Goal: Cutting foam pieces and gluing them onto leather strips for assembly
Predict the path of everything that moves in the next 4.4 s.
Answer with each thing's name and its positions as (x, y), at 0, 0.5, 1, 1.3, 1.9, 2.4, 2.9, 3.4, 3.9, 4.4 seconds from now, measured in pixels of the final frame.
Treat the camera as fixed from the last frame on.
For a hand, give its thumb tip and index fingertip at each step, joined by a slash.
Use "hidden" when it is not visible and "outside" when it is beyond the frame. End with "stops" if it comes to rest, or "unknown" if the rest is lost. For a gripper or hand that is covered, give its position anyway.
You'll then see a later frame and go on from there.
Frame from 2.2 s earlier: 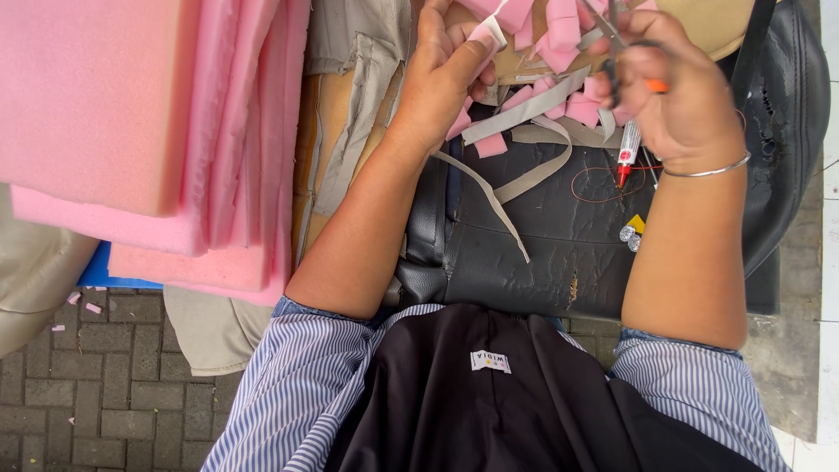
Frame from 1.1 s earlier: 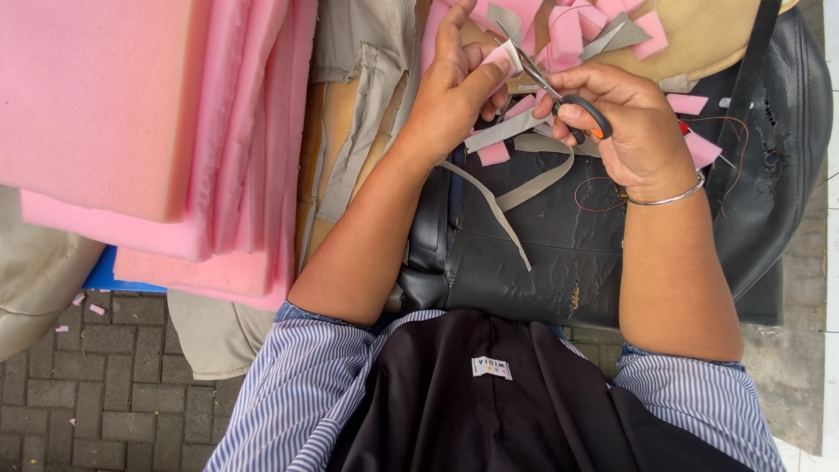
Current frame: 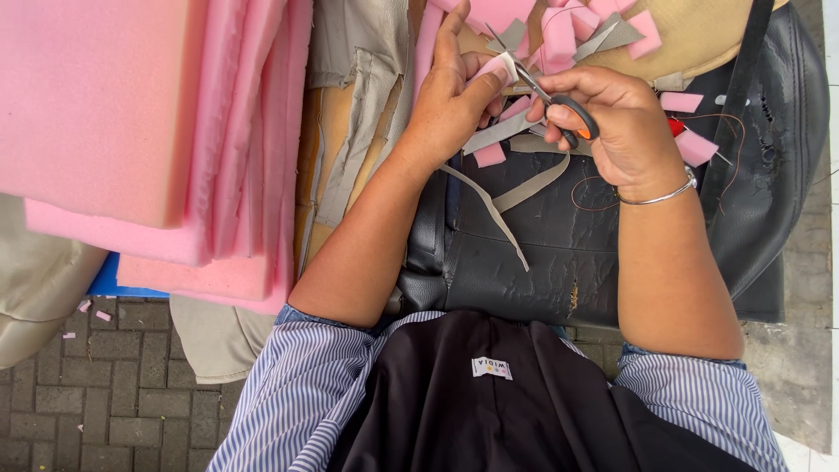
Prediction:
orange and black scissors: (543, 94) (537, 89) (531, 87) (538, 82) (568, 149) stops
white glue tube with red nozzle: (627, 157) (627, 157) (627, 157) (627, 157) (627, 157) (627, 143) (616, 142) (644, 95) (643, 77) hidden
grey leather strip: (548, 144) (548, 144) (548, 144) (548, 144) (548, 144) (548, 144) (548, 144) (641, 131) (641, 97) (607, 139)
left hand: (501, 71)/(462, 3) (499, 72)/(465, 5) (500, 72)/(468, 4) (501, 71)/(466, 4) (496, 62)/(493, 38) (499, 61)/(499, 42) (504, 63)/(502, 54) (503, 69)/(504, 46) stops
right hand: (552, 112)/(541, 88) (541, 106)/(533, 80) (534, 102)/(528, 78) (530, 103)/(536, 64) (588, 102)/(571, 80) (624, 156)/(647, 125) (604, 159)/(634, 127) (650, 127)/(635, 117) (629, 84)/(616, 74) (622, 87)/(620, 80)

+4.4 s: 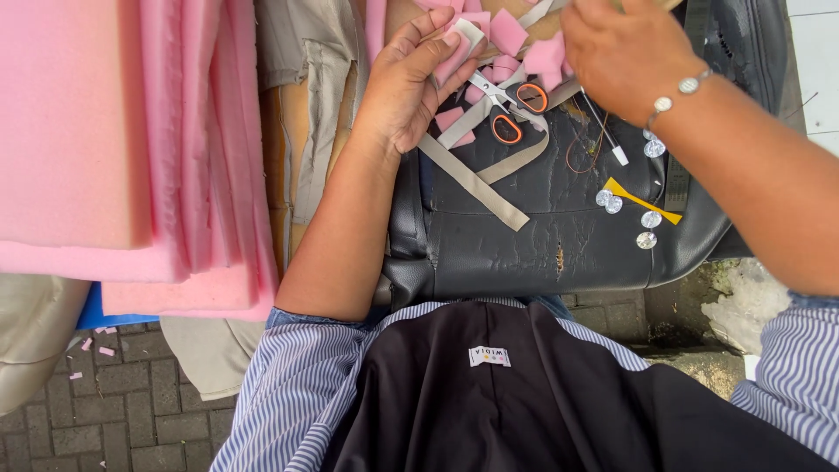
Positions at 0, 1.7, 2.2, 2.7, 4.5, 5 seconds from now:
pink foam piece with grey leather backing: (459, 47) (471, 58) (502, 82) (512, 97) (500, 94) (502, 92)
black pen with white tip: (602, 125) (602, 125) (602, 125) (632, 105) stops
grey leather strip: (564, 92) (599, 72) stops
left hand: (452, 37)/(449, 15) (472, 53)/(470, 34) (503, 73)/(499, 47) (518, 94)/(517, 70) (503, 90)/(501, 64) (503, 88)/(503, 63)
right hand: (578, 42)/(575, 34) (672, 20)/(693, 36) (630, 144)/(634, 128) (639, 128)/(638, 118) unknown

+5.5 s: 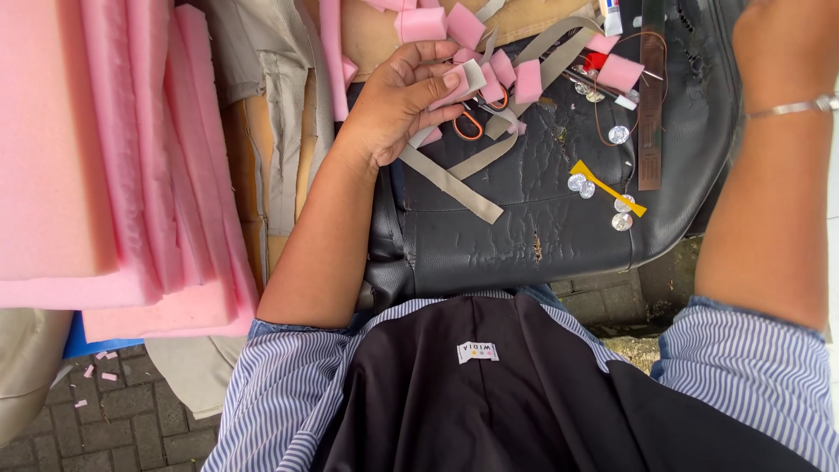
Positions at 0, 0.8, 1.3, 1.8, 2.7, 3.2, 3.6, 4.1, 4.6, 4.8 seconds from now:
pink foam piece with grey leather backing: (456, 84) (457, 85) (452, 79) (452, 79) (451, 81) (455, 80) (454, 80) (449, 71) stops
black pen with white tip: (598, 87) (598, 87) (598, 87) (593, 90) (656, 99) (639, 82) (593, 104) (611, 29) (544, 14) (525, 42)
left hand: (456, 76)/(454, 51) (455, 80)/(453, 53) (450, 71)/(448, 48) (450, 73)/(447, 47) (450, 73)/(448, 48) (453, 73)/(450, 47) (450, 71)/(450, 47) (446, 68)/(445, 42) (442, 74)/(441, 36) (440, 72)/(441, 33)
right hand: (737, 11)/(729, 3) (645, 20)/(642, 18) (610, 69)/(603, 63) (624, 121)/(625, 94) (686, 111)/(678, 90) (596, 104)/(610, 90) (569, 128)/(570, 121) (580, 50)/(589, 39) (485, 34)/(502, 17) (474, 51)/(485, 41)

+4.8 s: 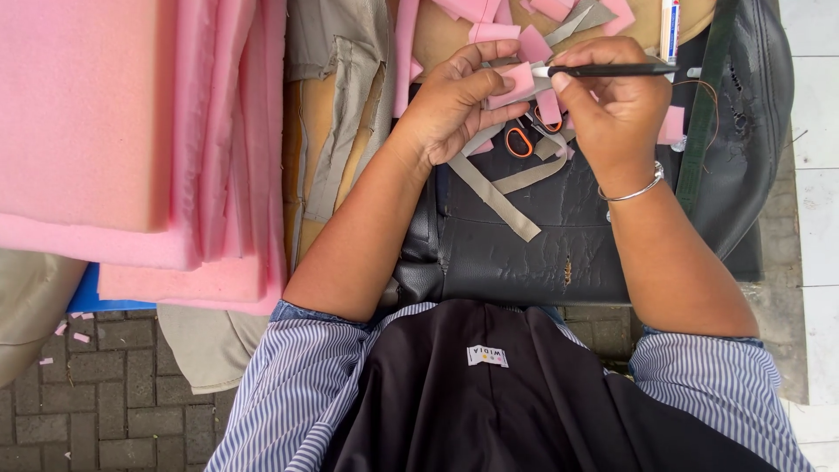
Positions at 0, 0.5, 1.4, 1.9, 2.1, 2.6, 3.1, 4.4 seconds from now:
pink foam piece with grey leather backing: (518, 83) (505, 68) (508, 75) (511, 77) (512, 78) (511, 77) (514, 81) (490, 40)
white glue tube with red nozzle: (670, 29) (670, 29) (670, 29) (670, 29) (670, 29) (670, 29) (685, 22) outside
black pen with white tip: (607, 71) (594, 115) (698, 70) (634, 112) (622, 115) (611, 143) (617, 141) hidden
left hand: (510, 85)/(516, 47) (495, 68)/(505, 44) (501, 74)/(502, 38) (505, 76)/(505, 43) (507, 75)/(506, 43) (506, 73)/(504, 42) (508, 80)/(506, 48) (485, 46)/(476, 4)
right hand: (556, 71)/(572, 63) (562, 86)/(569, 91) (679, 87)/(692, 70) (621, 145)/(624, 133) (611, 146)/(614, 131) (614, 158)/(626, 153) (656, 38)/(669, 45) (578, 34)/(556, 20)

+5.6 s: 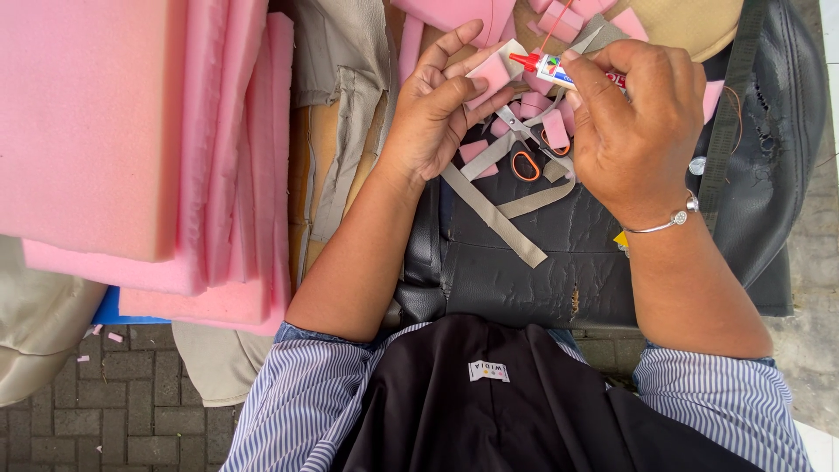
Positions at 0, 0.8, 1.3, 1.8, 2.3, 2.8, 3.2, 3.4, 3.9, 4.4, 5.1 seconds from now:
pink foam piece with grey leather backing: (493, 73) (498, 86) (497, 83) (498, 82) (502, 87) (501, 83) (503, 85) (502, 87) (505, 89) (501, 84) (500, 72)
white glue tube with red nozzle: (572, 73) (578, 92) (592, 84) (593, 83) (589, 81) (583, 87) (592, 80) (591, 82) (590, 81) (591, 76) (646, 54)
left hand: (484, 84)/(476, 29) (488, 95)/(490, 30) (486, 91)/(485, 29) (484, 91)/(485, 31) (492, 95)/(492, 38) (489, 91)/(486, 34) (492, 92)/(491, 36) (493, 93)/(494, 37) (495, 97)/(498, 37) (487, 94)/(490, 35) (486, 83)/(487, 33)
right hand: (598, 86)/(569, 54) (594, 87)/(566, 81) (619, 78)/(578, 72) (609, 78)/(576, 69) (609, 80)/(577, 71) (606, 85)/(573, 75) (609, 81)/(579, 72) (604, 77)/(580, 71) (609, 78)/(579, 70) (628, 82)/(587, 62) (646, 64)/(637, 41)

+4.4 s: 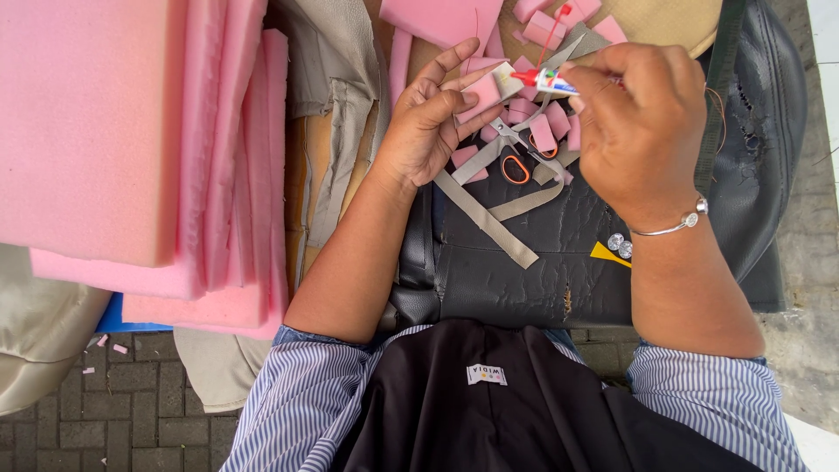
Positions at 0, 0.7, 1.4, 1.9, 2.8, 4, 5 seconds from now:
pink foam piece with grey leather backing: (486, 92) (485, 80) (492, 95) (505, 88) (508, 88) (502, 108) (505, 100)
white glue tube with red nozzle: (566, 83) (628, 60) (624, 89) stops
left hand: (473, 102)/(475, 45) (471, 91)/(472, 44) (489, 98)/(486, 53) (472, 76)/(494, 56) (503, 116)/(495, 51) (494, 95)/(509, 90) (501, 104)/(505, 77)
right hand: (603, 86)/(564, 69) (629, 70)/(619, 47) (498, 118)/(499, 76) (494, 113)/(520, 58) (503, 126)/(522, 46) (481, 126)/(501, 79) (514, 107)/(517, 75)

